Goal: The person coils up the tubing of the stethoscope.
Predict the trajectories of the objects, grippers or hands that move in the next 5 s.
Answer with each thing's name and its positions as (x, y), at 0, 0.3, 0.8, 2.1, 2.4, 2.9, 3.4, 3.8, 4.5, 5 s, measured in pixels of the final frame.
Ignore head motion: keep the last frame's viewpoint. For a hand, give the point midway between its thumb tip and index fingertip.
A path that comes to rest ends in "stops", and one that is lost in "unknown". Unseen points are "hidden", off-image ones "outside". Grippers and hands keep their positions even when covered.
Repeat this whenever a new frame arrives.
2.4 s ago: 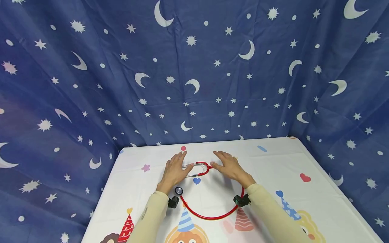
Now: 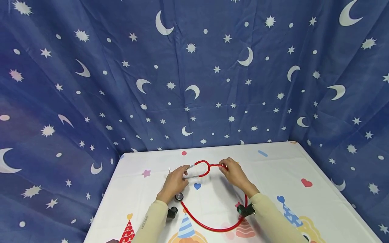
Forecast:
red stethoscope: (210, 166) (211, 163) (211, 160) (210, 165) (216, 171) (222, 174) (225, 179) (226, 180) (222, 174) (213, 165)
left hand: (187, 174) (192, 172) (194, 167) (191, 170) (196, 173) (203, 177) (209, 180) (212, 182) (208, 176) (203, 168)
right hand: (218, 167) (220, 163) (222, 161) (230, 162) (226, 159) (217, 156) (216, 158) (214, 163) (213, 172) (210, 180)

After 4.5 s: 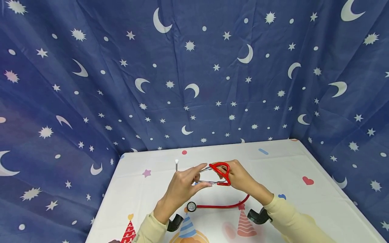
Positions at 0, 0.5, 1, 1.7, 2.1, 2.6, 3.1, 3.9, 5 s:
red stethoscope: (222, 173) (214, 164) (208, 159) (202, 155) (198, 152) (200, 154) (207, 162) (216, 172) (220, 173)
left hand: (209, 176) (203, 168) (198, 163) (193, 160) (189, 158) (190, 159) (197, 165) (206, 175) (210, 177)
right hand: (213, 172) (211, 179) (209, 177) (213, 181) (216, 181) (217, 175) (217, 165) (214, 161) (220, 159)

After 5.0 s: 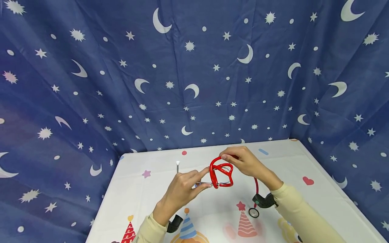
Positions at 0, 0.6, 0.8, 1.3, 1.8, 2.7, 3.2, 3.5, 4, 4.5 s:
red stethoscope: (220, 174) (215, 169) (213, 167) (210, 163) (202, 156) (203, 156) (198, 153) (198, 153) (208, 161) (215, 171)
left hand: (210, 178) (205, 173) (203, 170) (200, 168) (193, 161) (194, 161) (189, 158) (190, 158) (199, 164) (206, 173)
right hand: (220, 159) (220, 161) (220, 161) (218, 165) (213, 169) (212, 180) (216, 180) (216, 180) (219, 175) (219, 172)

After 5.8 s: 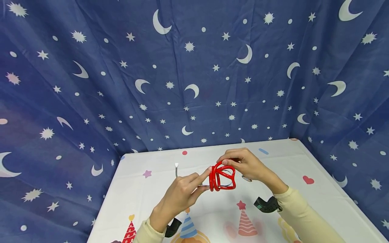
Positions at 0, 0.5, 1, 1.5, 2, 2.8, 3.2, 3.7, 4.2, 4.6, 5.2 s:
red stethoscope: (220, 178) (216, 171) (211, 165) (205, 159) (204, 159) (202, 159) (207, 164) (211, 171) (218, 181) (224, 189) (221, 183)
left hand: (210, 180) (205, 174) (201, 168) (195, 165) (194, 164) (193, 164) (198, 167) (204, 174) (210, 183) (215, 189) (212, 184)
right hand: (219, 164) (217, 166) (215, 174) (213, 175) (211, 179) (211, 190) (215, 184) (216, 174) (218, 176) (222, 179) (221, 168)

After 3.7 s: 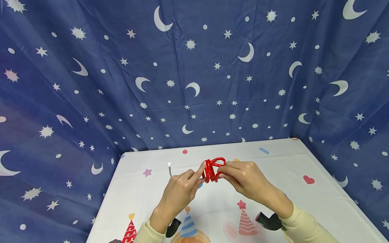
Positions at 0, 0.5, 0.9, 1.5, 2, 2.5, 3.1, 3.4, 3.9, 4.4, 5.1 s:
red stethoscope: (212, 171) (219, 181) (225, 188) (222, 183) (215, 171) (211, 166) (207, 164) stops
left hand: (205, 173) (211, 183) (216, 189) (213, 184) (205, 174) (202, 170) (198, 168) (199, 168) stops
right hand: (217, 174) (219, 175) (223, 178) (222, 168) (218, 162) (215, 161) (215, 160) (213, 164) (214, 162) (214, 162) (217, 161)

